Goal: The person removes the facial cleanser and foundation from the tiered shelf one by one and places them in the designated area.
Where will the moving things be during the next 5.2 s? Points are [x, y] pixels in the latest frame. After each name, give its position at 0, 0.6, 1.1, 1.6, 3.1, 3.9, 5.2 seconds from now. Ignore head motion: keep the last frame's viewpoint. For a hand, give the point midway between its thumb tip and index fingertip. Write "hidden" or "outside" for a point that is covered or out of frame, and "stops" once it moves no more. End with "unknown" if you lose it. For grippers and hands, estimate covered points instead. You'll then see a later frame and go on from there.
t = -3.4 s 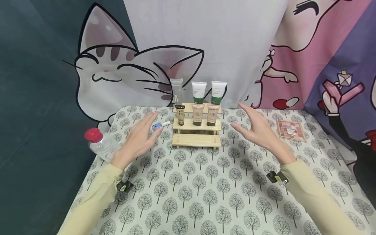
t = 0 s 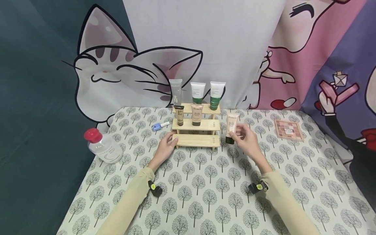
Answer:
beige BB cream tube: [231, 128] [229, 140] [227, 144] [228, 146] hidden [230, 146] [230, 146]
beige BB cream tube: [197, 115] [197, 115] [197, 115] [197, 115] [197, 115] [201, 115] [233, 123]
right hand: [233, 130] [230, 142] [228, 147] [231, 143] [199, 118] [202, 118] [235, 127]

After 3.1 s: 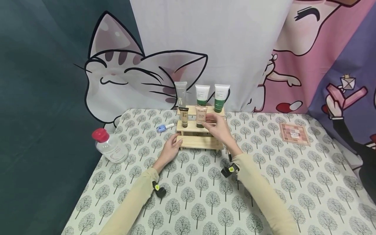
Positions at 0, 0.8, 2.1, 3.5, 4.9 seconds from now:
beige BB cream tube: [201, 117] [205, 117] [237, 125] [246, 148] [248, 149]
right hand: [203, 120] [206, 119] [239, 129] [249, 152] [230, 125]

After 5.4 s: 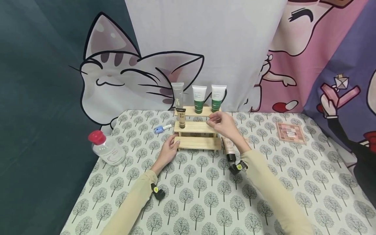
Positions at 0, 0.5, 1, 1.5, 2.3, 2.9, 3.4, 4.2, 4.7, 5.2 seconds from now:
gold and black foundation tube: [182, 118] [182, 118] [181, 118] [186, 118] [208, 119] [228, 118] [243, 123] [259, 138] [258, 149] [259, 152]
right hand: [208, 121] [189, 118] [178, 120] [183, 121] [208, 120] [228, 119] [244, 123] [260, 138] [260, 147] [262, 147]

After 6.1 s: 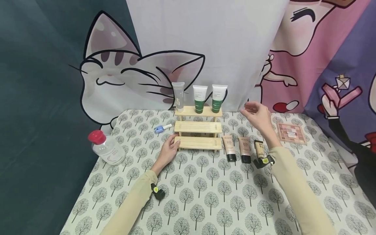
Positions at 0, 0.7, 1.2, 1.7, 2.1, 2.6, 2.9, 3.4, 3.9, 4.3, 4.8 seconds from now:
white and green cleanser tube: [219, 99] [218, 99] [219, 99] [229, 99] [231, 105] [231, 112] [230, 116] [226, 122] stops
right hand: [244, 106] [221, 100] [220, 100] [231, 101] [234, 107] [233, 114] [232, 117] [228, 121] [230, 121] [232, 109] [217, 100]

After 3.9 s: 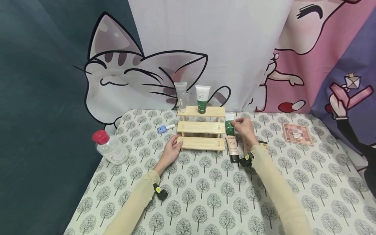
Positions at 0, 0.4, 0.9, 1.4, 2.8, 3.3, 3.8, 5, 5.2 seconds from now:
white and green cleanser tube: [203, 99] [203, 99] [203, 99] [203, 100] [224, 94] [237, 98] [244, 105] [244, 122] [243, 124]
right hand: [234, 121] [235, 109] [220, 100] [205, 102] [224, 97] [237, 101] [246, 108] [247, 123] [247, 124]

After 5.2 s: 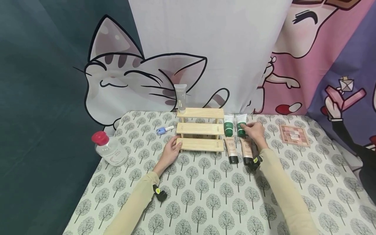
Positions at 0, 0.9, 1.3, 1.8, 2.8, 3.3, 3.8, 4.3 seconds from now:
clear cleanser tube: [181, 99] [181, 99] [181, 99] [181, 99] [182, 99] [188, 97] [201, 95] [214, 93]
right hand: [245, 125] [238, 109] [224, 100] [204, 98] [181, 102] [187, 101] [200, 99] [213, 98]

